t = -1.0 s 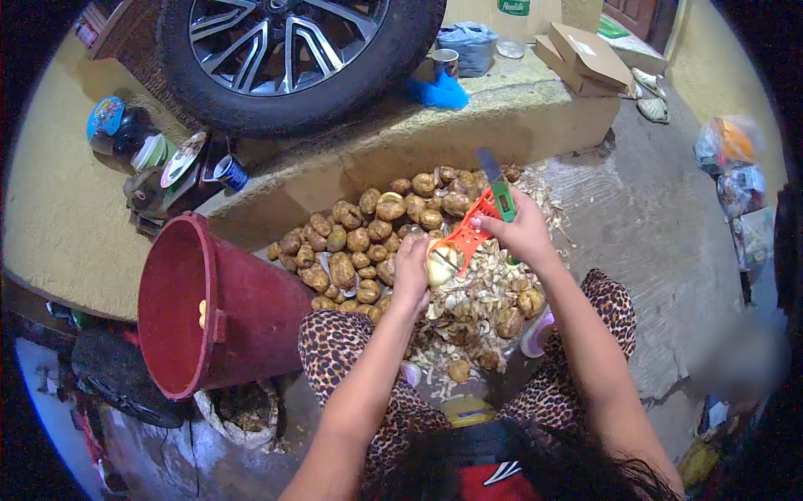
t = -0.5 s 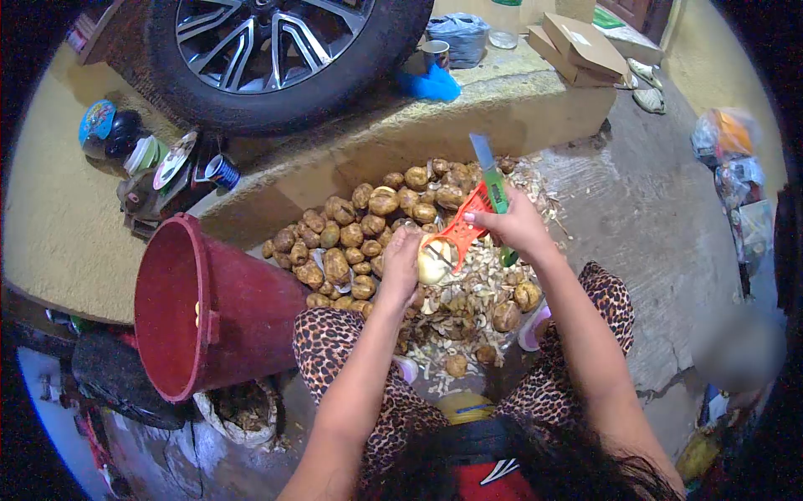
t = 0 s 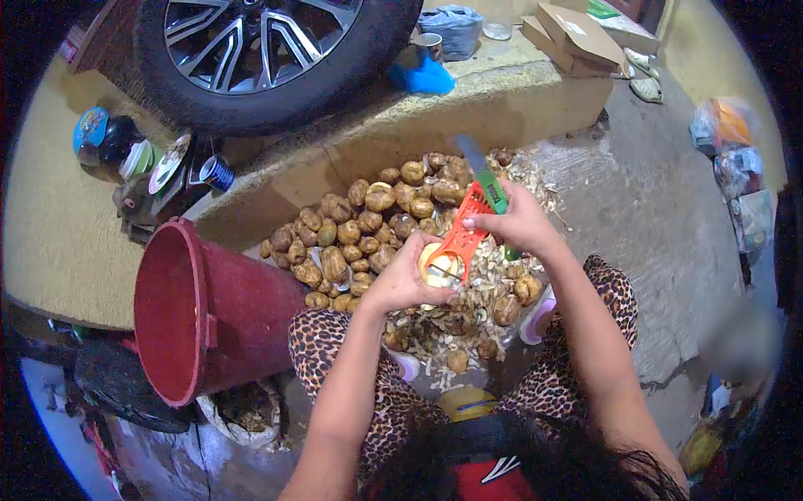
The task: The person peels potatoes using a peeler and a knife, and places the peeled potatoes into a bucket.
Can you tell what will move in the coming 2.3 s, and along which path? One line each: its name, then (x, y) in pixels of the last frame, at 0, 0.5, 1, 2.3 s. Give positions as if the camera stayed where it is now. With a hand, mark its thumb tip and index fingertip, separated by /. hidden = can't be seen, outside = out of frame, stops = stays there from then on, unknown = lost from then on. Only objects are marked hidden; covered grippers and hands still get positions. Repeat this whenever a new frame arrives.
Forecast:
peeled potato: (438, 267) (426, 259) (438, 250) (434, 256)
orange plastic peeler: (464, 233) (488, 204) (463, 228) (469, 211)
green-handled knife: (491, 188) (524, 172) (494, 192) (499, 181)
left hand: (456, 294)/(440, 245) (443, 287)/(436, 236) (455, 275)/(438, 231) (444, 285)/(436, 240)
right hand: (469, 222)/(481, 206) (499, 191)/(512, 183) (469, 215)/(484, 204) (487, 200)/(504, 179)

